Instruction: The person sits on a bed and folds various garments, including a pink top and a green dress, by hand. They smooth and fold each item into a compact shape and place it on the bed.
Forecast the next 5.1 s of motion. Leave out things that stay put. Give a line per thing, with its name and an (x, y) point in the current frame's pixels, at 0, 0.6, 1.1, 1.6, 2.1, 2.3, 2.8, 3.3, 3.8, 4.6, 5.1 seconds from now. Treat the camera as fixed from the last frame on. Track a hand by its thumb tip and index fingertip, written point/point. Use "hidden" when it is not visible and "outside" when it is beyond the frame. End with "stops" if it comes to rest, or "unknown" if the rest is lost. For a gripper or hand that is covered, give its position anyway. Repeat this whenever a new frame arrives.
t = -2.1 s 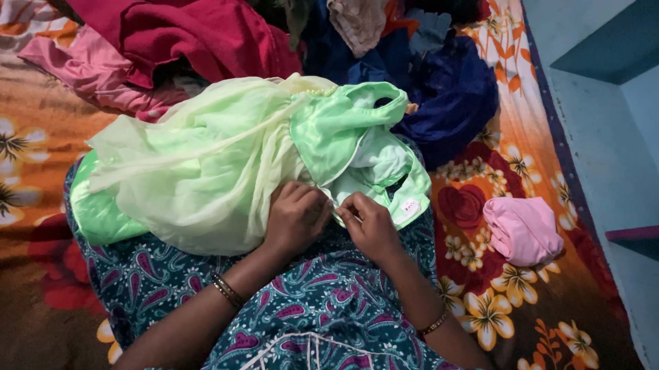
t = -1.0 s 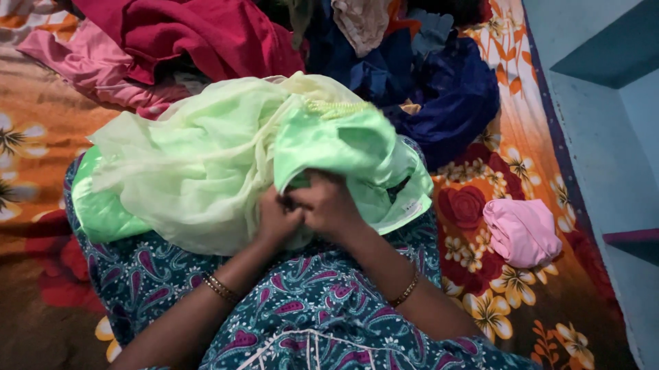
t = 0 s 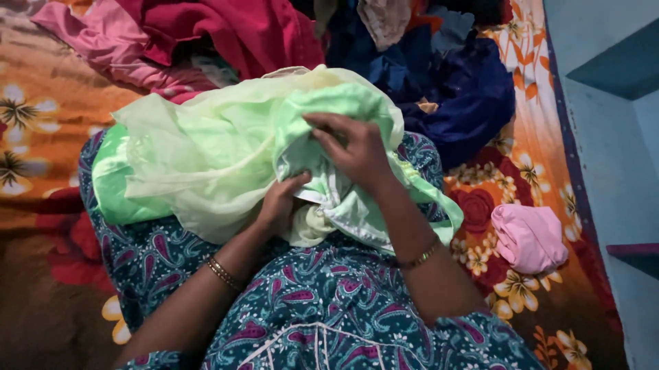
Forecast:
left hand: (305, 175)/(316, 171) (293, 176)/(307, 167) (330, 203)/(329, 182) (339, 202)/(336, 177) (332, 201)/(334, 185) (333, 197)/(334, 185) (349, 190)/(344, 192) (341, 191)/(346, 192) (343, 193)/(350, 184) (342, 198)/(347, 193) (341, 195)/(343, 195)
right hand: (316, 135)/(308, 114) (327, 217)/(336, 195) (378, 186)/(409, 140) (444, 168)/(453, 156) (343, 204)/(354, 190) (350, 196)/(358, 189) (352, 202)/(361, 196) (353, 200)/(366, 199) (356, 198)/(369, 200) (353, 202)/(364, 203) (354, 203)/(359, 190)

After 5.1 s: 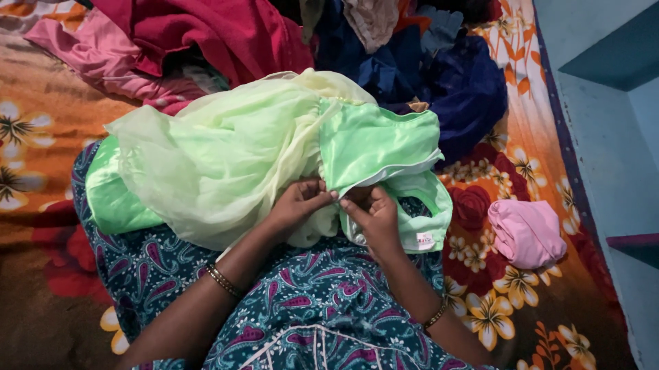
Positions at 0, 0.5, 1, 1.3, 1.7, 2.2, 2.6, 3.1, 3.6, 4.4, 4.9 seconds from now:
light green dress: (268, 156) (267, 158) (267, 158) (267, 158) (268, 157) (271, 157) (271, 157) (273, 156) (281, 150) (268, 169) (264, 172)
left hand: (333, 197)/(335, 197) (334, 196)/(337, 196) (335, 199)/(337, 195) (335, 200)/(336, 197) (334, 201)/(335, 198) (333, 202)/(334, 200) (333, 200)/(335, 199) (339, 205)/(337, 187) (279, 160)/(251, 129) (347, 190)/(355, 140) (315, 163)/(323, 141)
right hand: (346, 204)/(350, 191) (344, 205)/(346, 202) (348, 203)/(350, 199) (348, 203)/(349, 199) (346, 204)/(347, 200) (344, 206)/(343, 201) (340, 207)/(340, 204) (353, 194)/(353, 185) (372, 204)/(373, 190) (355, 251)/(337, 242) (357, 233)/(359, 217)

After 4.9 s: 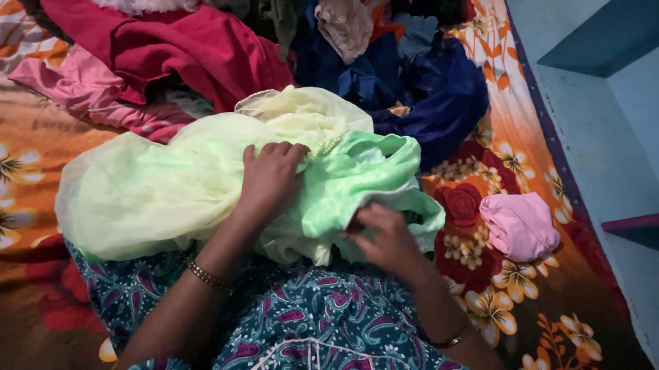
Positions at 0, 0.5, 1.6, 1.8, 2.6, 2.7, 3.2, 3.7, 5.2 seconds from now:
light green dress: (249, 185) (248, 182) (230, 185) (227, 184) (210, 179) (208, 179) (201, 176) (196, 179) (312, 183)
left hand: (298, 172)/(304, 151) (285, 160)/(278, 146) (172, 149)/(182, 147) (159, 148)/(171, 146) (92, 151)/(102, 147) (82, 151)/(88, 143) (46, 155)/(56, 150) (53, 160)/(64, 154) (184, 55)/(145, 35)
right hand: (345, 238)/(345, 221) (401, 222)/(423, 175) (350, 160)/(362, 134) (354, 161)/(353, 141) (316, 168)/(344, 122) (320, 165)/(337, 148) (313, 189)/(317, 147) (280, 188)/(282, 140) (431, 111)/(428, 72)

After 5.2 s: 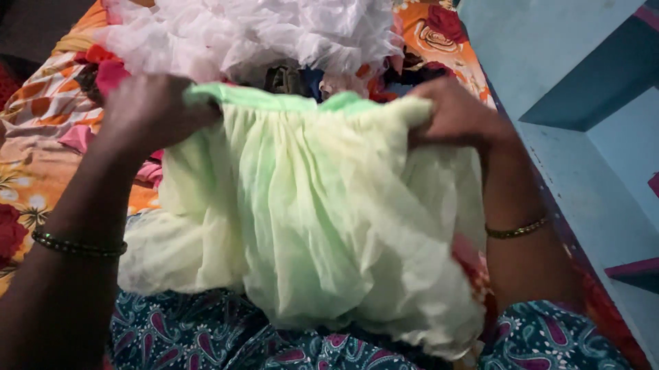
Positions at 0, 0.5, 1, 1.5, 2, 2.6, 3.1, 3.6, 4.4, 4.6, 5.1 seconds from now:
light green dress: (314, 211) (299, 225) (314, 68) (310, 163) (308, 210) (300, 211) (299, 213) (288, 211) (281, 216) stops
left hand: (215, 117)/(187, 106) (227, 152)/(202, 145) outside (237, 165)/(234, 140) (248, 222)/(224, 220) (336, 245)/(327, 228) (337, 250)/(346, 209) (338, 262)/(346, 234) (366, 221)/(364, 196) (353, 203)/(338, 172) (340, 201)/(321, 173)
right hand: (403, 146)/(397, 119) (379, 159)/(377, 148) (415, 7)/outside (391, 166)/(371, 154) (410, 247)/(389, 234) (428, 262)/(426, 220) (436, 228)/(426, 220) (358, 173)/(349, 155) (313, 231)/(296, 207) (317, 234)/(306, 210) (325, 277)/(303, 252)

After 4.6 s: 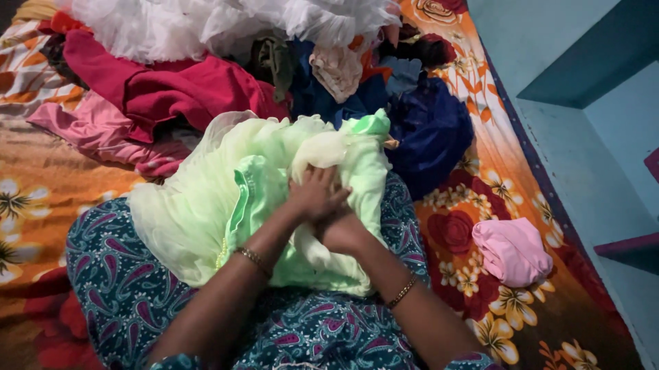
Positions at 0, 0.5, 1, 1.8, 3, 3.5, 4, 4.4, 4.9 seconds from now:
light green dress: (273, 203) (275, 201) (275, 200) (279, 199) (220, 192) (219, 199) (225, 208) (269, 242) (272, 223)
left hand: (351, 191)/(335, 156) (337, 185)/(317, 155) (336, 184)/(312, 153) (302, 164)/(270, 145) (240, 173)/(230, 132) (189, 156)/(184, 122) (253, 198)/(262, 176) (254, 225)/(280, 225) (191, 195)/(220, 183)
right hand: (312, 222)/(300, 196) (319, 268)/(296, 242) (346, 220)/(378, 185) (323, 232)/(322, 209) (208, 294)/(205, 230) (258, 276)/(234, 265) (274, 270)/(242, 261) (334, 288)/(302, 243) (296, 184)/(294, 168)

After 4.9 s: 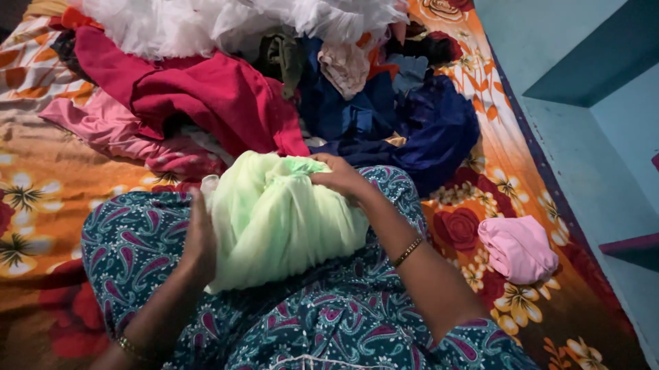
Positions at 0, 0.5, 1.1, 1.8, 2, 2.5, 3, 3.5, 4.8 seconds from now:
light green dress: (283, 218) (281, 218) (281, 216) (340, 212) (407, 210) (610, 288) (635, 344) (636, 350) (651, 361)
left hand: (205, 189)/(231, 178) (322, 228)/(316, 187) (301, 209)/(288, 173) (360, 213)/(348, 162) (436, 221)/(432, 163) (653, 304)/(633, 241) (622, 364)/(599, 307) (589, 353)/(592, 310) (546, 271)/(568, 244)
right hand: (307, 179)/(304, 164) (321, 183)/(331, 163) (344, 187)/(325, 192) (411, 199)/(379, 186) (478, 215)/(448, 194) outside/(644, 273) outside outside (589, 281)/(613, 270)

